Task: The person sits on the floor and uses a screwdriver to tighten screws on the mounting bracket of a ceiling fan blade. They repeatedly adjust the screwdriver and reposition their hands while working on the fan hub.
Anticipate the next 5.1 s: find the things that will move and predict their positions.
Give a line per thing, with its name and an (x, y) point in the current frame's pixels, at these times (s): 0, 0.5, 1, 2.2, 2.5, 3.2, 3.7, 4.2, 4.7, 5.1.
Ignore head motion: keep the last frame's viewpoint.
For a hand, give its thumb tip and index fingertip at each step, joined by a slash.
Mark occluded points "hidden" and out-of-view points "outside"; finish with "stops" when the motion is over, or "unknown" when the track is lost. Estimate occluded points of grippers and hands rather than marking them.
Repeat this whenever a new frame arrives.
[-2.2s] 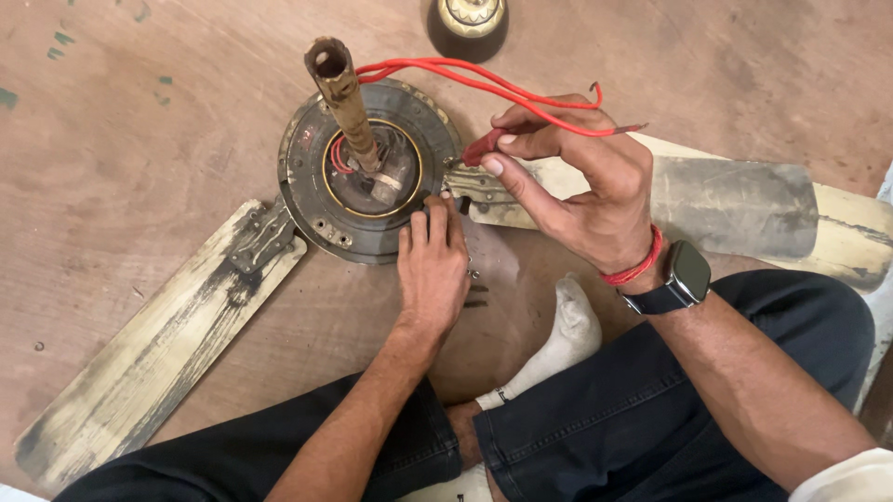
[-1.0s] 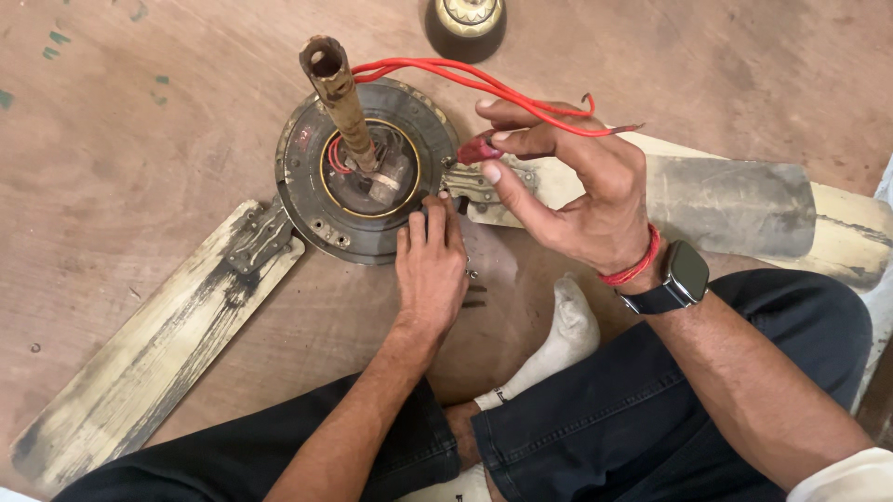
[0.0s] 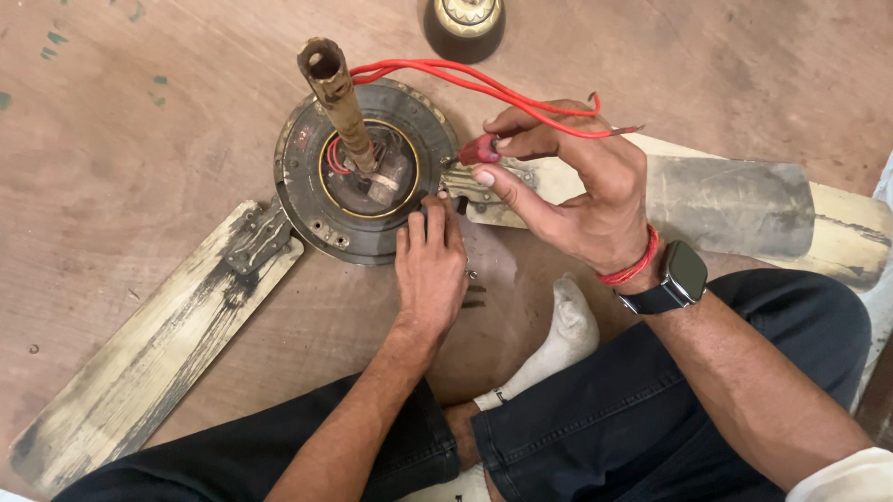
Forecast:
right hand: (486, 171)/(507, 149) (484, 161)/(505, 137) (489, 163)/(492, 137) stops

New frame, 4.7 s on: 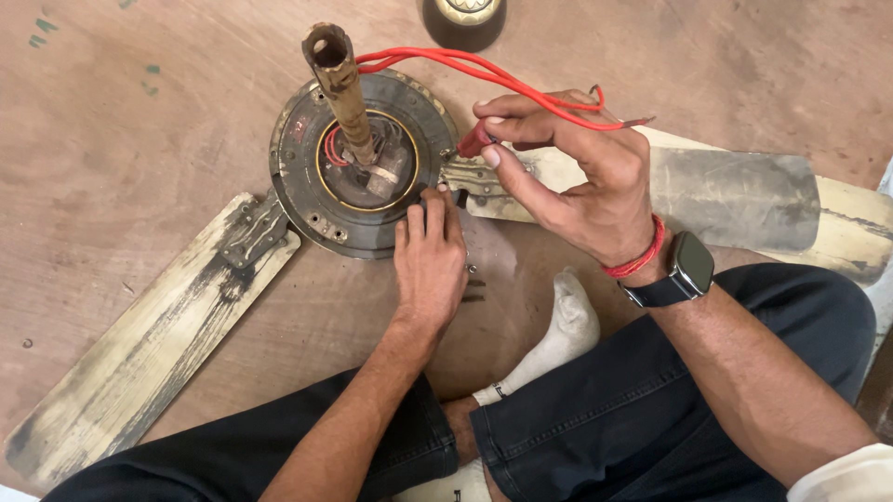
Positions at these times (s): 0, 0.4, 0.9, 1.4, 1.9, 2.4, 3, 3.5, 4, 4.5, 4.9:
right hand: (494, 151)/(497, 123) (489, 154)/(499, 130) (489, 153)/(497, 127) (492, 148)/(494, 120) (490, 152)/(503, 124) (488, 162)/(485, 131) (485, 162)/(488, 132) (484, 151)/(484, 115) (480, 159)/(475, 109) stops

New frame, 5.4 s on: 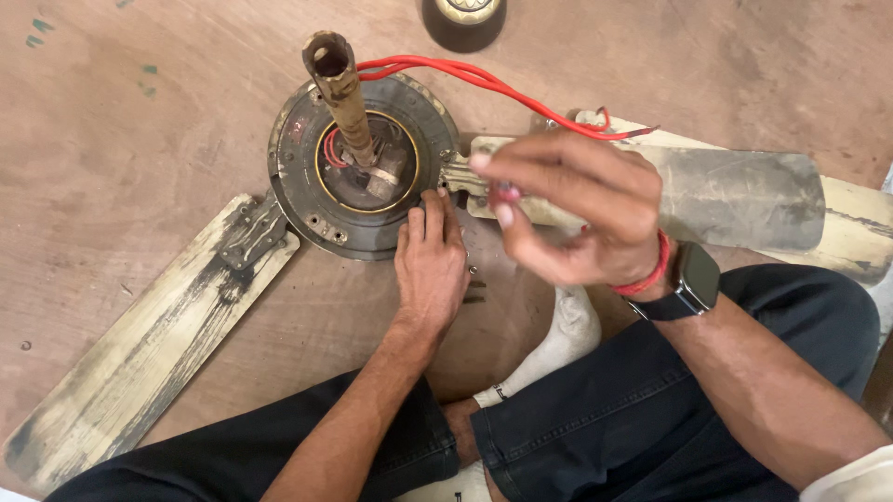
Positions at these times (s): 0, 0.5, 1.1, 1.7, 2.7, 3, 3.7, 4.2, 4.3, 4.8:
red-handled screwdriver: (501, 195) (543, 262) (577, 314) (552, 252) (583, 200) (586, 182) (567, 169) stops
small metal screw: hidden hidden hidden hidden (459, 226) (465, 191) (455, 175) stops
left hand: (451, 254)/(440, 189) (447, 239)/(441, 194) (441, 268)/(450, 258) (442, 262)/(442, 250) (444, 231)/(451, 229) (448, 234)/(443, 207) (457, 240)/(444, 189) stops
right hand: (507, 194)/(484, 163) (523, 405)/(454, 401) (483, 414)/(483, 393) (482, 311)/(487, 299) (474, 231)/(465, 221) (473, 195)/(468, 179) (466, 184)/(459, 169) stops

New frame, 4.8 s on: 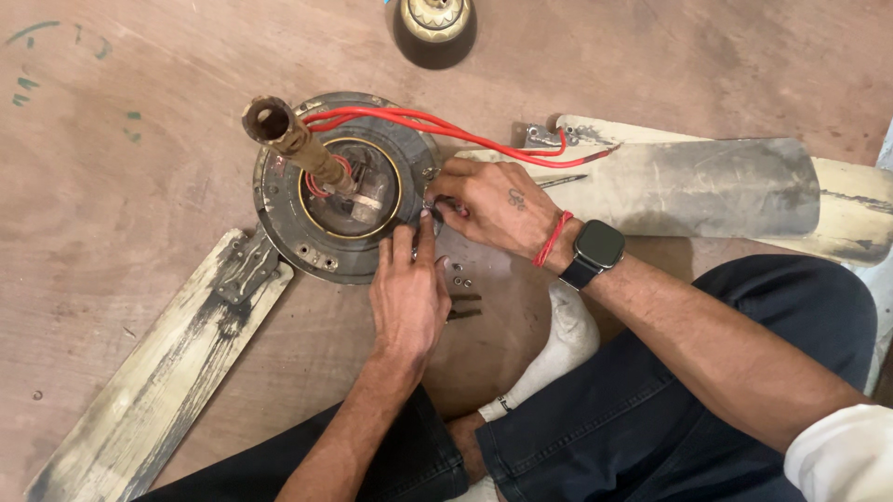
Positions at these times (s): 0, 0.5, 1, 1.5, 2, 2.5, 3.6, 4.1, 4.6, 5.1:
red-handled screwdriver: (541, 184) (483, 184) (503, 173) (489, 183) (488, 177) (486, 176) (435, 172) (423, 194) (436, 185) (432, 201)
left hand: (442, 264)/(423, 213) (446, 264)/(425, 214) (443, 266)/(424, 214) (447, 267)/(424, 213) (449, 267)/(424, 212) (449, 267)/(425, 214) (447, 263)/(427, 213) (448, 266)/(426, 217) (444, 271)/(423, 214) (431, 282)/(425, 212)
right hand: (444, 211)/(435, 198) (442, 191)/(424, 179) (463, 189)/(462, 184) (447, 199)/(482, 198) (444, 187)/(479, 194) (444, 185)/(476, 193) (430, 183)/(414, 191) (419, 221)/(400, 182) (450, 212)/(435, 189) (452, 216)/(440, 193)

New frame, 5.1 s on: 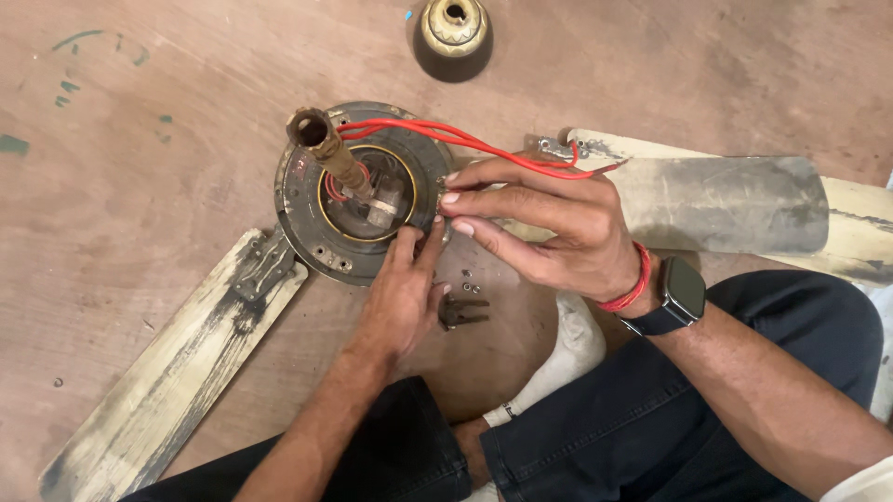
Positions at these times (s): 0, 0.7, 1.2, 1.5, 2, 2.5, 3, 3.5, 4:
left hand: (441, 288)/(437, 218) (445, 286)/(435, 221) (454, 294)/(436, 223) (455, 289)/(436, 217) stops
right hand: (466, 224)/(455, 202) (481, 217)/(471, 188) (465, 233)/(460, 211) (472, 216)/(462, 200) (483, 218)/(467, 203) (481, 219)/(470, 204) (472, 219)/(468, 197) (468, 219)/(469, 196) (462, 216)/(473, 198)

